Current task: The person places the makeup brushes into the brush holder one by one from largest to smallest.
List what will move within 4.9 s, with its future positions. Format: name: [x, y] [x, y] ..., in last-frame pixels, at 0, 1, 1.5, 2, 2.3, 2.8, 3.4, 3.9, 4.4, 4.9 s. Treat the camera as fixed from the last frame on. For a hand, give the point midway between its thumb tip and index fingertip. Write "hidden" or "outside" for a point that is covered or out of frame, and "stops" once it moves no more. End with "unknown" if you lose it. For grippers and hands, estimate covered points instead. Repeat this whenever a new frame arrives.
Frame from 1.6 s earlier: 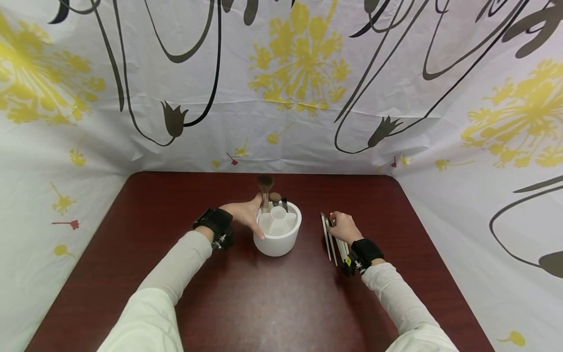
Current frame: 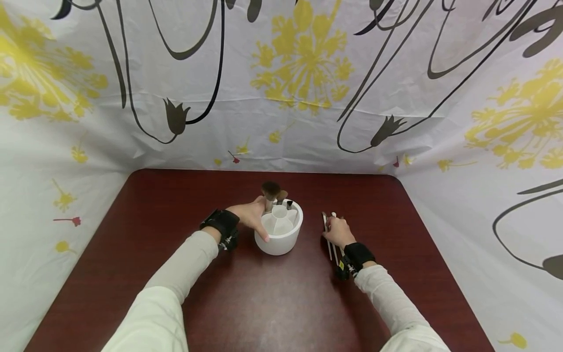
slim white brush with fluffy brown tip: [328, 236] [327, 232] [321, 213] [311, 200] [308, 196] [305, 199] [301, 205] [298, 209] stops
right hand: [329, 232] [328, 229] [324, 210] [317, 199] [314, 195] [311, 197] [305, 205] [303, 207] [303, 207] [316, 196]

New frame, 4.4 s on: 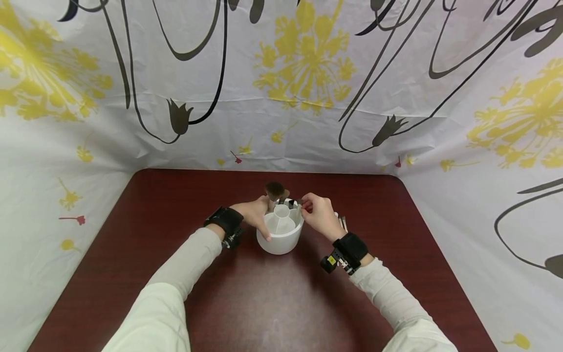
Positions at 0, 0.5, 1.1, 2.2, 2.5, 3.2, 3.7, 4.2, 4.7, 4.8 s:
slim lavender brush with white tip: hidden hidden [341, 236] [341, 236] [340, 235] [340, 234] [340, 231] [340, 220] [335, 208] [333, 205]
right hand: [305, 207] [318, 195] [338, 198] [344, 227] [346, 230] [346, 230] [345, 230] [343, 217] [339, 204] [337, 202]

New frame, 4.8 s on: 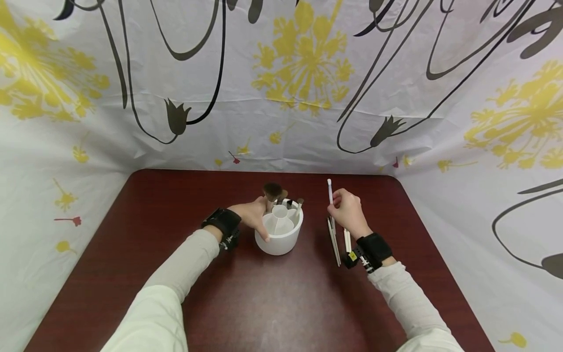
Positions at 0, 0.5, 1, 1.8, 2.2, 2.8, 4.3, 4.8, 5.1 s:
slim lavender brush with white tip: [332, 205] [319, 200] [307, 194] [303, 199] [302, 205] [298, 211] stops
right hand: [335, 202] [324, 196] [312, 192] [310, 197] [308, 204] [303, 212] [345, 206] [353, 215] [355, 220]

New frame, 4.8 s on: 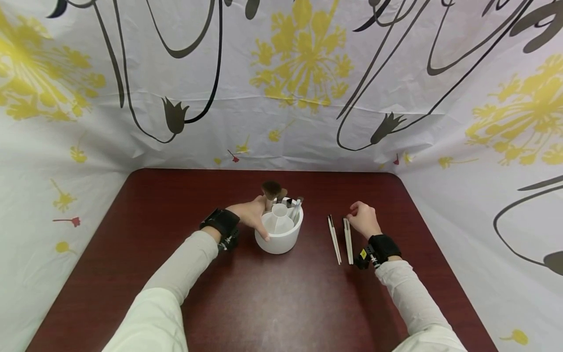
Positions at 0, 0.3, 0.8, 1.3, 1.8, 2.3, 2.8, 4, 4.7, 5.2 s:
slim white brush with flat dark tip: [350, 241] [350, 241] [350, 241] [352, 240] [351, 239] [352, 219] [340, 198] [301, 197] [300, 207] [298, 214]
right hand: [354, 213] [356, 218] [355, 228] [355, 231] [354, 230] [354, 208] [343, 186] [311, 188] [305, 203] [305, 205]

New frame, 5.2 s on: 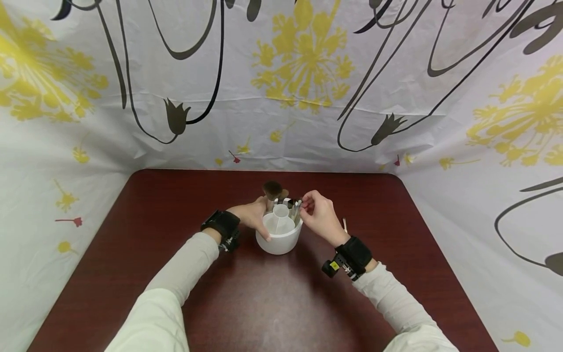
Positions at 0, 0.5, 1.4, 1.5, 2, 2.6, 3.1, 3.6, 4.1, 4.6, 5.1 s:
slim white brush with small brown tip: [337, 240] [337, 240] [337, 240] [337, 240] [337, 240] [337, 240] [336, 239] [339, 240] [339, 238] [340, 231] [335, 219]
right hand: [306, 206] [320, 203] [331, 205] [334, 206] [343, 213] [337, 227] [336, 236] [340, 236] [341, 235] [340, 226] [335, 216]

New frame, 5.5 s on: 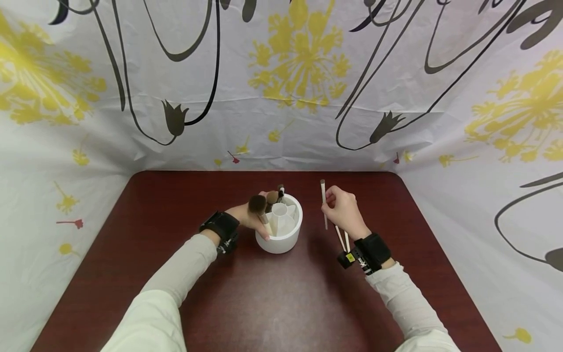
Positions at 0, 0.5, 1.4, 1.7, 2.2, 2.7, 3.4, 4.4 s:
slim white brush with small brown tip: [325, 204] [314, 190] [305, 194] [308, 191] [308, 194] [306, 195] [303, 196] [299, 202]
right hand: [328, 202] [320, 188] [312, 192] [314, 190] [314, 191] [312, 191] [308, 192] [303, 203]

